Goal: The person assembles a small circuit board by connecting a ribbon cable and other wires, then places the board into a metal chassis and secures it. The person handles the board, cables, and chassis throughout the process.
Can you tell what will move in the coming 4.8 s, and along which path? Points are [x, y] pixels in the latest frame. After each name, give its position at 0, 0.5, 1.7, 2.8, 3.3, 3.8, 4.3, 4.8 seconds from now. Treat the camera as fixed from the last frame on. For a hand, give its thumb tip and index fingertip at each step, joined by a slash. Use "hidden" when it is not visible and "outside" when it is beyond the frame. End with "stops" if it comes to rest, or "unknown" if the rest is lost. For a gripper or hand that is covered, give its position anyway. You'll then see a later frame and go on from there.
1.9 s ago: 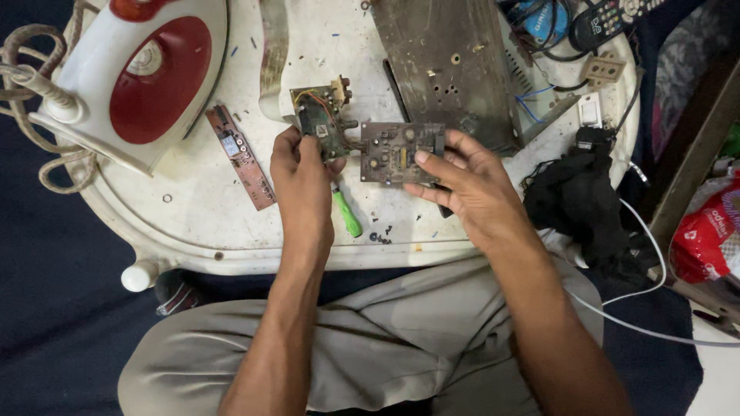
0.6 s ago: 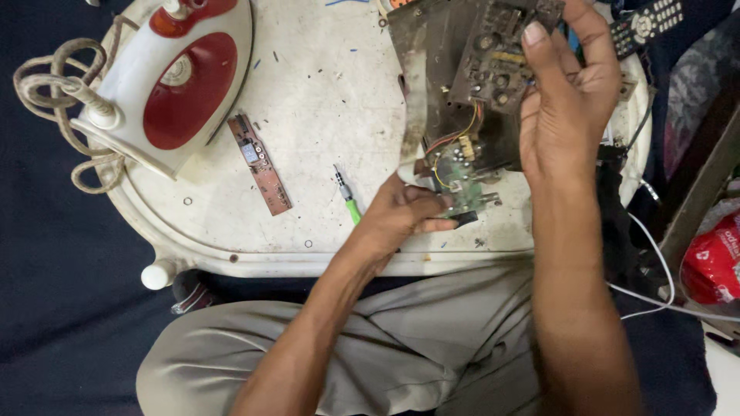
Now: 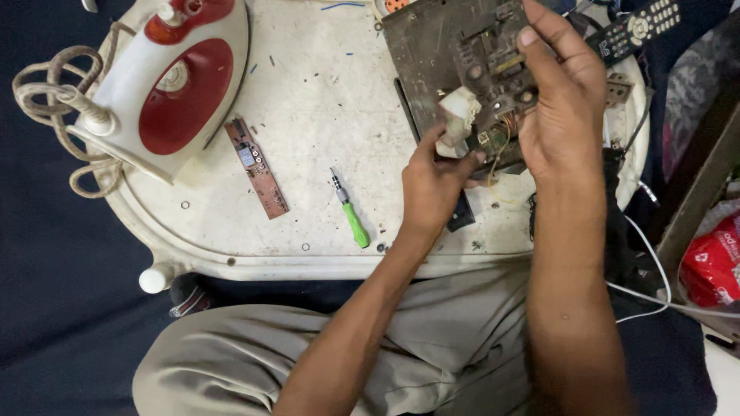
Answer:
brown circuit board: [499, 64] [503, 62] [475, 74] [462, 88] [498, 108] [435, 153] [416, 155] [420, 154]
green circuit board with ribbon cable: [491, 148] [497, 141] [489, 150] [473, 169] [494, 207] [427, 259] [418, 246] [415, 238]
dusty metal chassis: [445, 69] [445, 69] [456, 69] [452, 66] [453, 109] [399, 199] [387, 182] [397, 172]
left hand: [476, 158]/[450, 132] [476, 160]/[455, 116] [445, 95]/[410, 66] [400, 83]/[394, 84] [373, 109]/[367, 111] [339, 171]/[337, 164] [344, 165]/[324, 140] [362, 156]/[378, 142]
right hand: [521, 18]/outside [534, 35]/[534, 2] [498, 52]/[499, 23] [489, 63]/[492, 31] [543, 78]/[543, 32] [470, 142]/[469, 119] [455, 138]/[458, 105] [459, 142]/[473, 100]

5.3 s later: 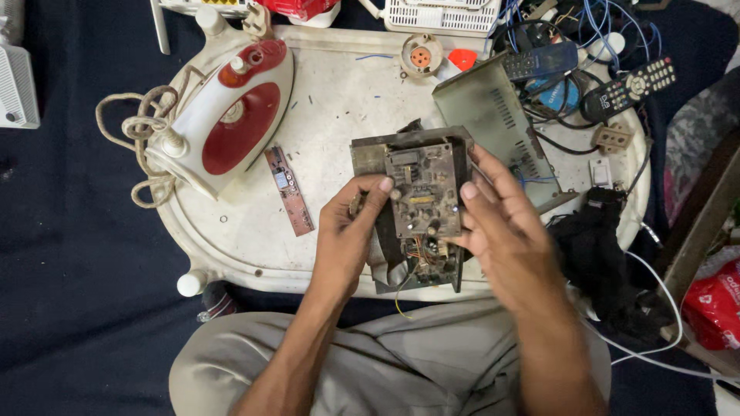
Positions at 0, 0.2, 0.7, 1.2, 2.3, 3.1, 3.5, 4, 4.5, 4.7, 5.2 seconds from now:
brown circuit board: [424, 192] [414, 194] [418, 195] [415, 204] [420, 196] [430, 200] [427, 199] [422, 201] [439, 192] [454, 183] [449, 183]
green circuit board with ribbon cable: [432, 261] [426, 266] [424, 272] [428, 279] [423, 264] [419, 258] [412, 256] [406, 254] [419, 262] [422, 262] [424, 265]
dusty metal chassis: [410, 210] [405, 216] [411, 220] [416, 222] [410, 217] [415, 218] [413, 215] [410, 215] [422, 214] [429, 208] [430, 210]
left hand: [386, 187]/[396, 191] [379, 188]/[390, 195] [381, 190]/[386, 192] [379, 196]/[384, 196] [385, 192]/[380, 185] [395, 197]/[388, 184] [393, 195]/[385, 160] [388, 191]/[377, 164] [403, 200]/[398, 177] [401, 219]/[401, 199] [400, 224]/[401, 205]
right hand: [471, 194]/[465, 152] [490, 187]/[478, 154] [468, 176]/[457, 150] [474, 166]/[456, 147] [466, 181]/[457, 148] [458, 177]/[466, 150] [458, 177]/[464, 149] [455, 180]/[461, 153] [470, 168]/[472, 147] [481, 162]/[480, 144] [481, 160]/[480, 151]

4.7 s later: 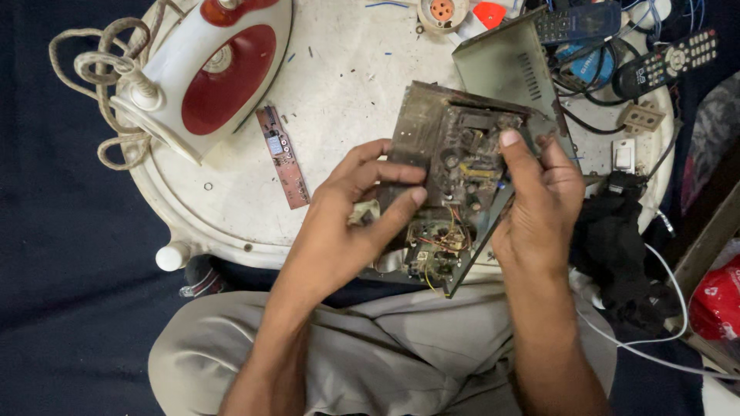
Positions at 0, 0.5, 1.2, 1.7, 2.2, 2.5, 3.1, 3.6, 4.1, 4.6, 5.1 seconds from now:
brown circuit board: [476, 159] [473, 160] [479, 158] [484, 155] [489, 154] [490, 155] [495, 150] [491, 149] [491, 149] [492, 148] [490, 141]
green circuit board with ribbon cable: [437, 248] [438, 251] [440, 251] [442, 247] [440, 246] [440, 247] [437, 241] [435, 239] [428, 236] [430, 233] [422, 224]
dusty metal chassis: [449, 187] [448, 189] [452, 188] [458, 183] [461, 180] [461, 180] [464, 175] [463, 174] [459, 169] [460, 167] [457, 164]
left hand: [417, 199]/[417, 176] [414, 205]/[417, 183] [420, 207]/[420, 189] [429, 210]/[421, 190] [427, 206]/[424, 184] [425, 204]/[420, 182] [425, 198]/[421, 178] [422, 196]/[421, 177] [429, 202]/[422, 174] [430, 197]/[422, 168] [462, 221]/[441, 162]
right hand: [511, 136]/[510, 116] [510, 135]/[509, 123] [515, 133]/[515, 117] [527, 129]/[527, 115] [533, 131]/[535, 116] [534, 132]/[534, 119] [537, 131]/[539, 108] [540, 131]/[547, 119] stops

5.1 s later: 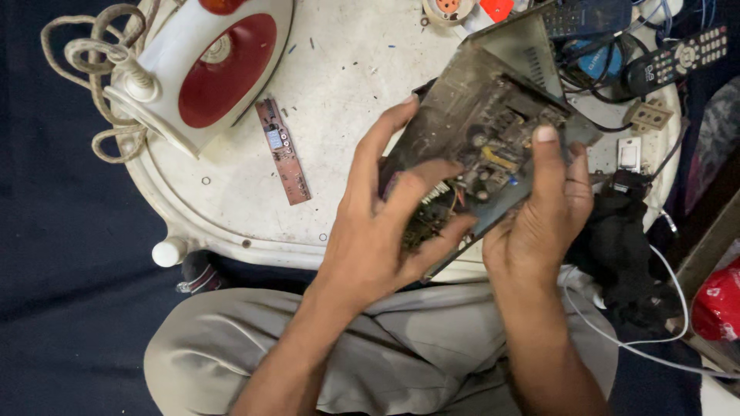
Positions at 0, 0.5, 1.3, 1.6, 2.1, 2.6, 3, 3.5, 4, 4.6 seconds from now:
brown circuit board: [499, 141] [487, 141] [488, 140] [490, 141] [490, 139] [489, 140] [495, 142] [475, 151] [473, 151] [466, 155]
green circuit board with ribbon cable: [428, 225] hidden hidden hidden hidden hidden [430, 243] [419, 250] [417, 260] [428, 267]
dusty metal chassis: [465, 164] [460, 162] [455, 158] [455, 160] [455, 159] [456, 160] [461, 166] [442, 182] [442, 188] [443, 199]
left hand: [470, 223]/[451, 163] [461, 217]/[451, 166] [461, 202]/[448, 178] [459, 202]/[450, 178] [462, 203]/[449, 176] [468, 215]/[451, 167] [440, 189]/[424, 142] [424, 175]/[426, 142] [402, 159]/[397, 134] [418, 170]/[412, 152]
right hand: [547, 132]/[551, 121] [525, 137]/[544, 118] [528, 138]/[543, 115] [530, 139]/[544, 115] [532, 136]/[539, 117] [527, 141]/[536, 118] [526, 137]/[535, 110] [506, 146]/[515, 120] [505, 141]/[509, 115] [500, 131]/[480, 127]

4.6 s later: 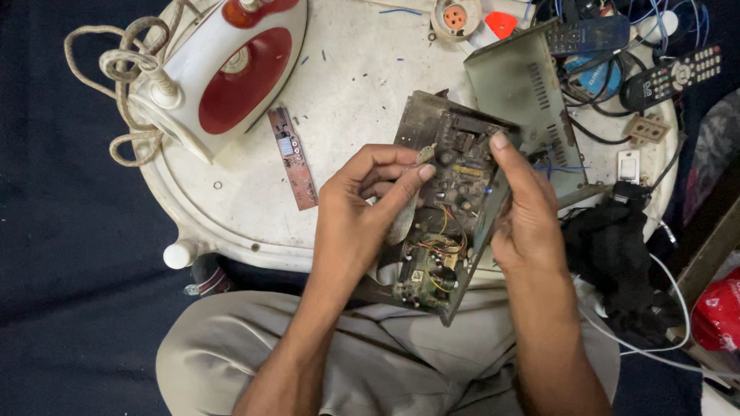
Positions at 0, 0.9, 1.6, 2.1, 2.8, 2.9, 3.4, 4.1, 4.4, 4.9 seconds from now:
brown circuit board: [468, 164] [472, 162] [467, 161] [471, 155] [461, 148] [451, 140] [472, 114] [491, 103] [479, 107] [485, 104]
green circuit board with ribbon cable: [430, 272] [434, 250] [416, 251] [437, 264] [429, 258] [428, 258] [446, 243] [453, 229] [447, 224] [457, 220]
dusty metal chassis: [445, 206] [450, 193] [437, 190] [446, 197] [437, 192] [431, 187] [448, 169] [467, 152] stops
left hand: [424, 178]/[418, 160] [417, 176]/[418, 164] [394, 159]/[392, 145] [391, 159]/[393, 150] [378, 153]/[377, 142] [368, 152]/[364, 139] [401, 154]/[387, 111] [464, 234]/[460, 201] [460, 236]/[457, 203] [465, 231]/[462, 204]
right hand: [501, 142]/[481, 138] [519, 133]/[493, 128] [492, 169]/[483, 142] [529, 131]/[498, 126] [509, 136]/[476, 130] [506, 141]/[481, 128] [530, 127]/[481, 114] [546, 122]/[501, 111] [536, 124]/[489, 111] [543, 120]/[494, 108]

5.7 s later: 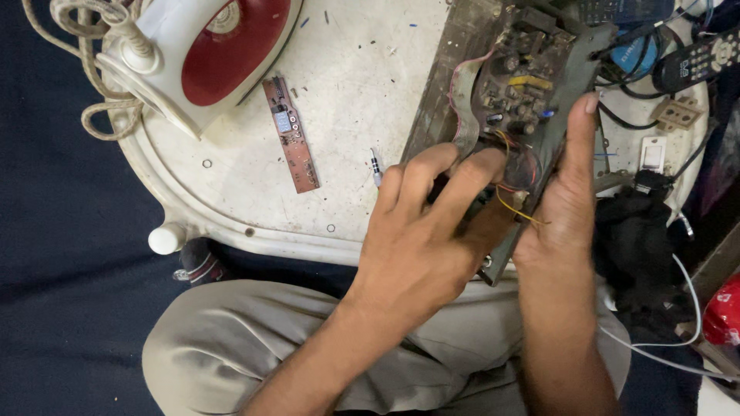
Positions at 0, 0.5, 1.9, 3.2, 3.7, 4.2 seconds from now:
brown circuit board: [525, 79] [534, 77] [561, 73] [559, 73] [550, 75] [542, 76]
green circuit board with ribbon cable: [483, 210] [492, 212] [502, 208] [500, 208] [485, 208] [474, 210]
dusty metal chassis: [495, 132] [501, 129] [522, 129] [526, 129] [528, 130] [522, 131]
left hand: [486, 234]/[509, 207] [490, 238]/[501, 205] [485, 247]/[497, 223] [478, 231]/[490, 223] [513, 232]/[505, 181] [500, 236]/[497, 179]
right hand: [598, 108]/[538, 85] [614, 103]/[542, 74] [639, 106]/[570, 83] [603, 107]/[585, 105] [572, 117]/[577, 99] [559, 120]/[575, 101]

